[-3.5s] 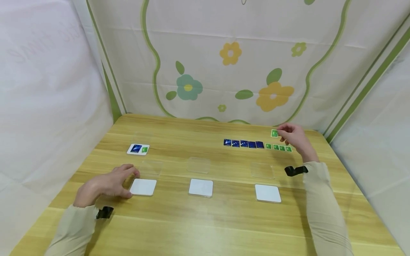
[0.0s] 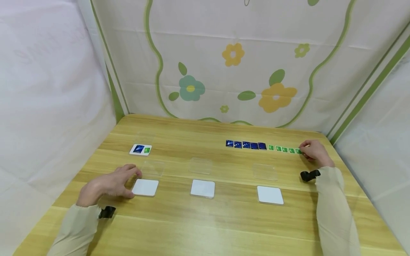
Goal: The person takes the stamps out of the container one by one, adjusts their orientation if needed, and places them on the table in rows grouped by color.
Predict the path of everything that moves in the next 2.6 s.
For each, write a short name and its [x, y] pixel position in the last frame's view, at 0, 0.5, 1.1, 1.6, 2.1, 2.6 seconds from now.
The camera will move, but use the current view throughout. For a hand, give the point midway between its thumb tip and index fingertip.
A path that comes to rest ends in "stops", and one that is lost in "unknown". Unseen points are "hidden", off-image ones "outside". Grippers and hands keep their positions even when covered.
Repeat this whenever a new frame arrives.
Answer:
left hand: [136, 190] [137, 190] [139, 179] [140, 173] [139, 167] [137, 161]
right hand: [303, 149] [303, 150] [302, 147] [297, 144] [291, 143] [283, 141]

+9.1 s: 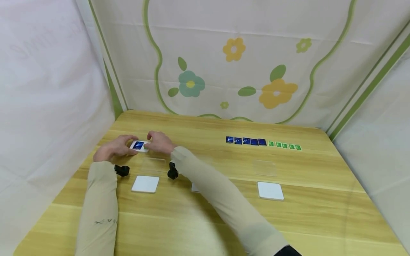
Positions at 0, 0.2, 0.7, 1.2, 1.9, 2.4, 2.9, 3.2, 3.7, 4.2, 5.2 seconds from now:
dark blue stamp: [138, 145] [138, 145] [139, 145] [139, 145] [138, 145] [138, 146] [136, 145] [138, 142] [144, 141] [150, 143] [167, 142]
right hand: [144, 144] [141, 144] [138, 146] [138, 147] [138, 146] [139, 146] [138, 143] [139, 141] [144, 140] [150, 140] [167, 140]

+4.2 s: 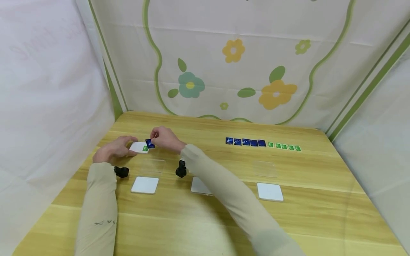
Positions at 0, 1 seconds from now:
dark blue stamp: [150, 144] [167, 143]
right hand: [150, 141] [167, 141]

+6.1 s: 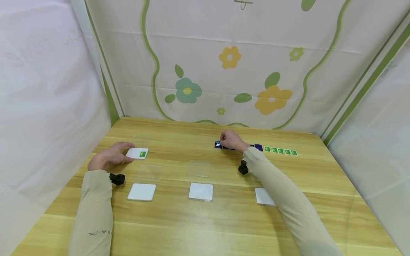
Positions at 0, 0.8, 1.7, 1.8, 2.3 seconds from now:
right hand: [221, 143] [220, 141] [208, 139] [206, 139] [194, 140]

